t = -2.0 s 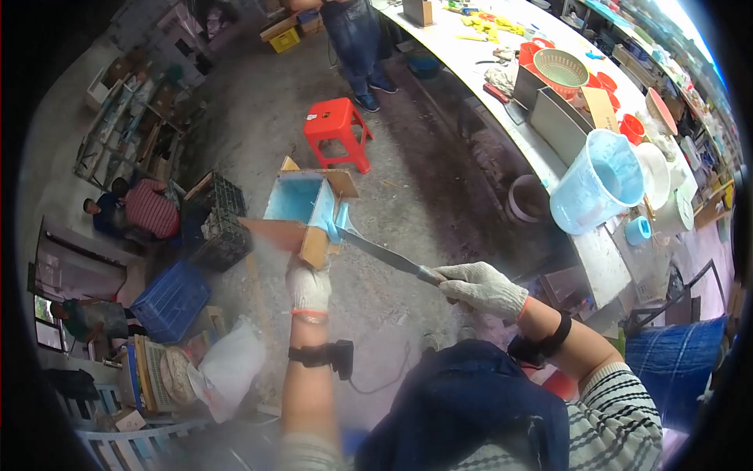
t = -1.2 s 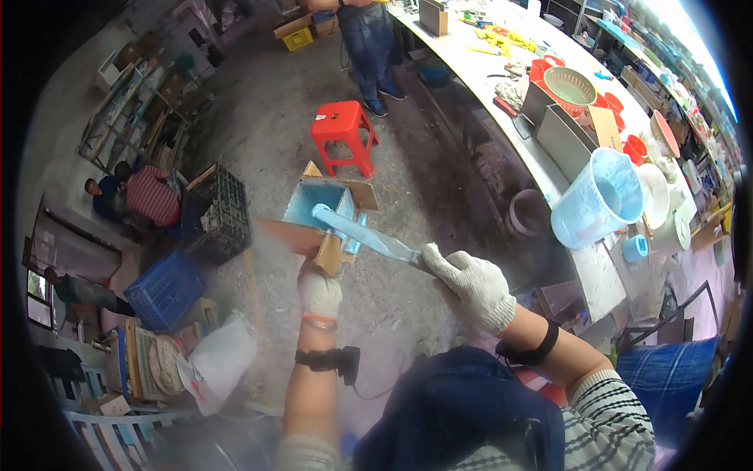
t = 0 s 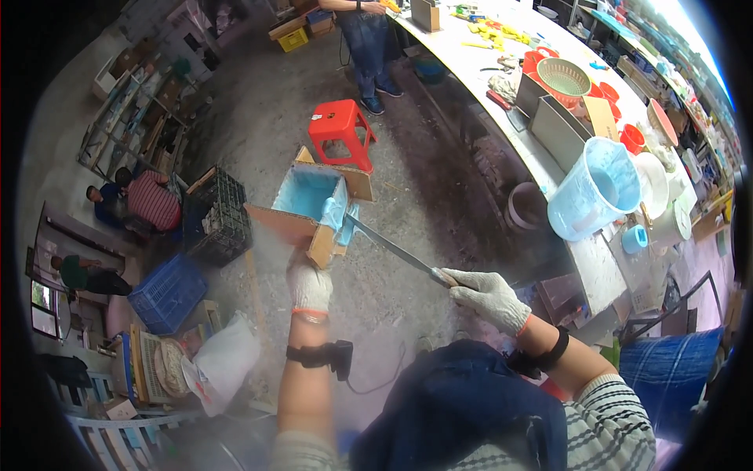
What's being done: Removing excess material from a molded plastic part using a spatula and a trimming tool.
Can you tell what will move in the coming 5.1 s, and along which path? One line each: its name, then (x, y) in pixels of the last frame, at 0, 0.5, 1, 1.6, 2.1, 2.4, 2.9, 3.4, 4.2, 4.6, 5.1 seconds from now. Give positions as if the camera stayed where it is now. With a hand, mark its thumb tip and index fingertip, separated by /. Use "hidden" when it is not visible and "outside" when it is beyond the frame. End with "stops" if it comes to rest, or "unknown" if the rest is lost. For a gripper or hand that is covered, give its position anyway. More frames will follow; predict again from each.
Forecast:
cardboard mold box with blue filling: (312, 205) (311, 209) (321, 210) (312, 206) (324, 215) (322, 219) (339, 221) (331, 217) (326, 202) (333, 201) (335, 204)
long metal spatula: (400, 252) (395, 272) (373, 239) (415, 266) (419, 254) (426, 243) (391, 239) (419, 236) (389, 238) (394, 237) (397, 238)
left hand: (301, 242)/(309, 232) (302, 240)/(311, 231) (318, 245)/(322, 233) (306, 242)/(314, 233) (320, 253)/(324, 242) (321, 254)/(323, 242) (334, 253)/(340, 242) (329, 250)/(336, 235) (348, 234)/(347, 226) (358, 236)/(354, 231) (360, 238)/(353, 229)
right hand: (451, 292)/(440, 272) (452, 299)/(438, 296) (436, 287)/(429, 249) (472, 303)/(464, 275) (467, 283)/(460, 265) (472, 278)/(465, 261) (453, 273)/(436, 283) (478, 293)/(465, 279) (412, 299)/(403, 283) (414, 298)/(402, 285) (417, 297)/(401, 287)

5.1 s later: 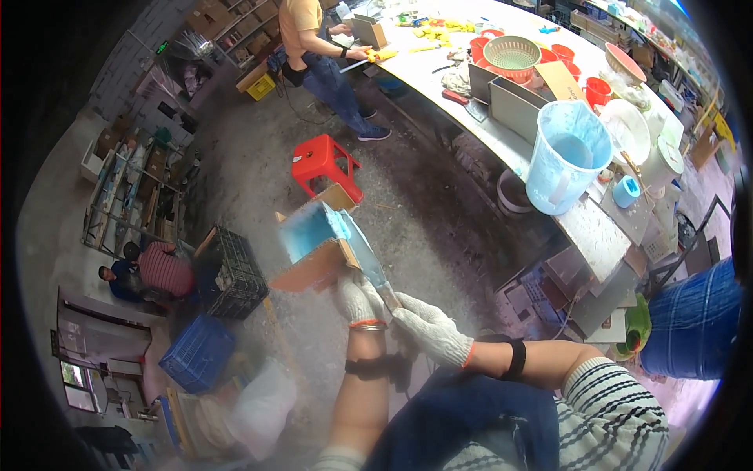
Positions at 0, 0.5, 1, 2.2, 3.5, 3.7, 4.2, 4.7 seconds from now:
cardboard mold box with blue filling: (318, 240) (321, 241) (330, 248) (332, 262) (390, 296) (392, 295) (396, 289) (401, 287)
long metal spatula: (368, 260) (370, 258) (355, 238) (374, 266) (422, 293) (423, 291) (401, 293) (387, 302)
left hand: (347, 266)/(341, 259) (349, 266)/(344, 260) (355, 272)/(344, 261) (347, 289)/(343, 278) (391, 321)/(386, 313) (394, 319)/(390, 310) stops
right hand: (398, 310)/(385, 304) (399, 309)/(389, 298) (414, 293)/(406, 260) (458, 286)/(432, 264) (484, 308)/(462, 281) (479, 311)/(458, 283) (439, 313)/(426, 284) (422, 323)/(417, 294)

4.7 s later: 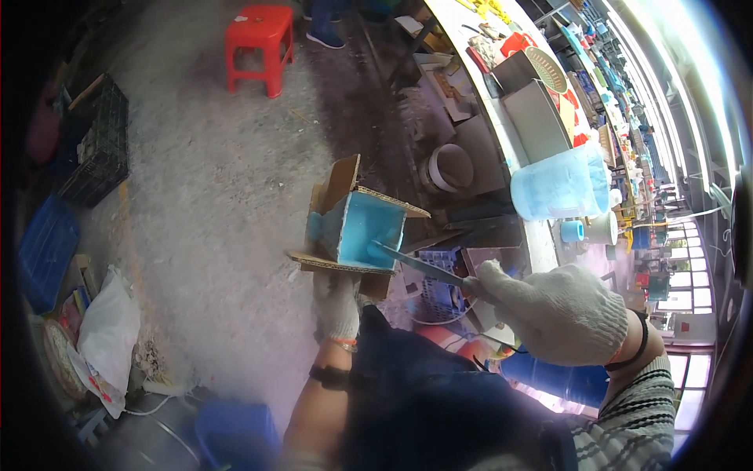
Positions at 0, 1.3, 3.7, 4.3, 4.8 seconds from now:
cardboard mold box with blue filling: (362, 231) (352, 204) (508, 450) (553, 451) (591, 420)
long metal spatula: (426, 268) (480, 267) hidden hidden hidden
left hand: (344, 267)/(341, 255) (361, 260)/(355, 240) (510, 443)/(508, 444) (552, 446)/(552, 449) (591, 419)/(589, 420)
right hand: (512, 316)/(501, 273) (543, 323)/(529, 296) outside/(492, 464) (543, 470)/(542, 465) (585, 434)/(582, 430)

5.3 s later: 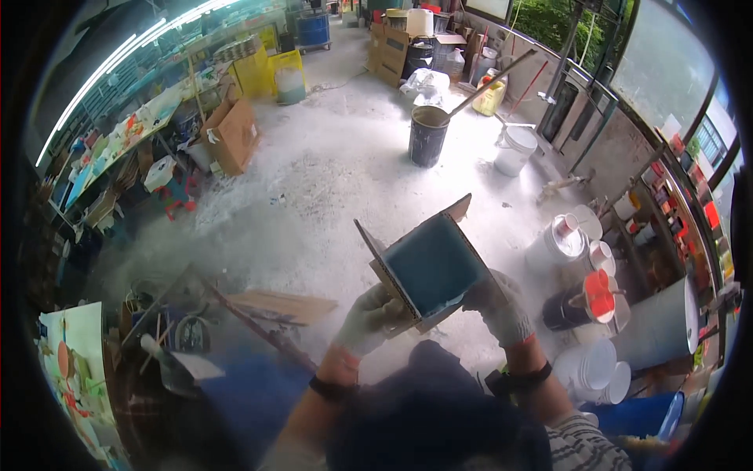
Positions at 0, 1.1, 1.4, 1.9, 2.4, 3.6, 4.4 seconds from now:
cardboard mold box with blue filling: (429, 266) (166, 106) (123, 139) (81, 183) (61, 249) (56, 292) (68, 308)
blue air gun with metal nozzle: hidden (63, 329) (63, 329) (63, 329) (63, 329) (67, 344) (49, 299)
left hand: (400, 301)/(414, 286) (196, 153)/(194, 152) (148, 176)/(145, 175) (98, 211)/(100, 211) (73, 260)/(75, 264) (74, 293)/(76, 301) (87, 310)/(90, 314)
right hand: (494, 270)/(470, 277) (197, 110)/(197, 121) (150, 152)/(148, 156) (100, 188)/(101, 195) (68, 233)/(70, 242) (71, 337)/(71, 342) (48, 290)/(50, 295)

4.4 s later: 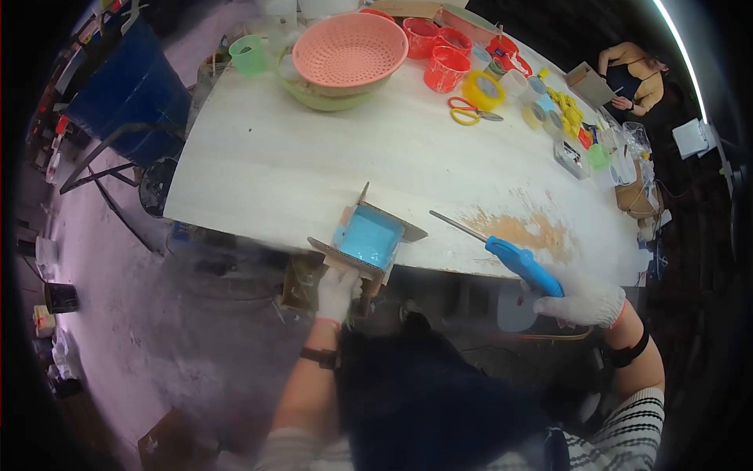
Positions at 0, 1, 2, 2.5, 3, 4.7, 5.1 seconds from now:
blue air gun with metal nozzle: (515, 258) (456, 235) (428, 238) (439, 243) (461, 244) (489, 254) (458, 268)
left hand: (353, 270)/(353, 262) (293, 305)/(294, 301) (279, 323)/(282, 320) (281, 323)/(285, 320) (281, 321)/(284, 318) (255, 225)/(250, 236) (248, 285)/(251, 276)
right hand: (539, 309)/(532, 293) (495, 287)/(495, 275) (477, 270)/(479, 259) (489, 270)/(489, 257) (507, 270)/(503, 257) (514, 313)/(513, 295) (495, 330)/(492, 307)

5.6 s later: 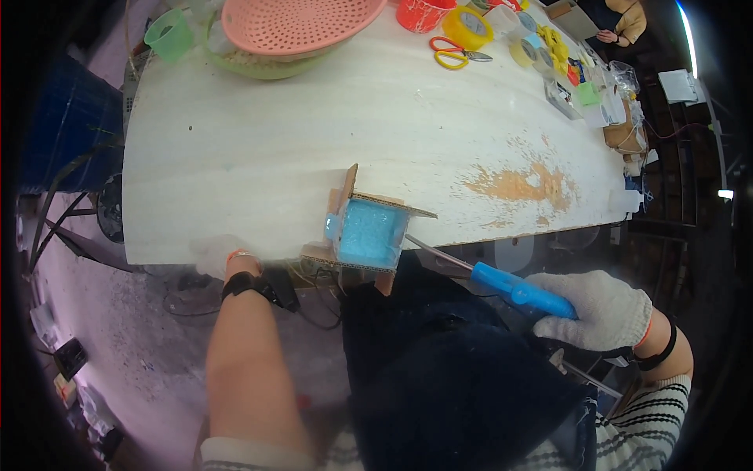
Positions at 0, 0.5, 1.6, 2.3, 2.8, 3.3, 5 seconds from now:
blue air gun with metal nozzle: (514, 288) (503, 294) (507, 301) (507, 268) (484, 295) (507, 288) (513, 274)
left hand: (251, 285)/(250, 275) (215, 244)/(219, 249) (259, 283)/(253, 280) (251, 289)/(252, 277) (245, 270)/(235, 269) (213, 254)/(223, 262) (220, 247)/(222, 252)
right hand: (540, 331)/(538, 302) (532, 330)/(532, 298) (536, 336)/(541, 309) (538, 308)/(541, 281) (524, 321)/(531, 293) (528, 324)/(532, 299) (537, 318)/(536, 291)

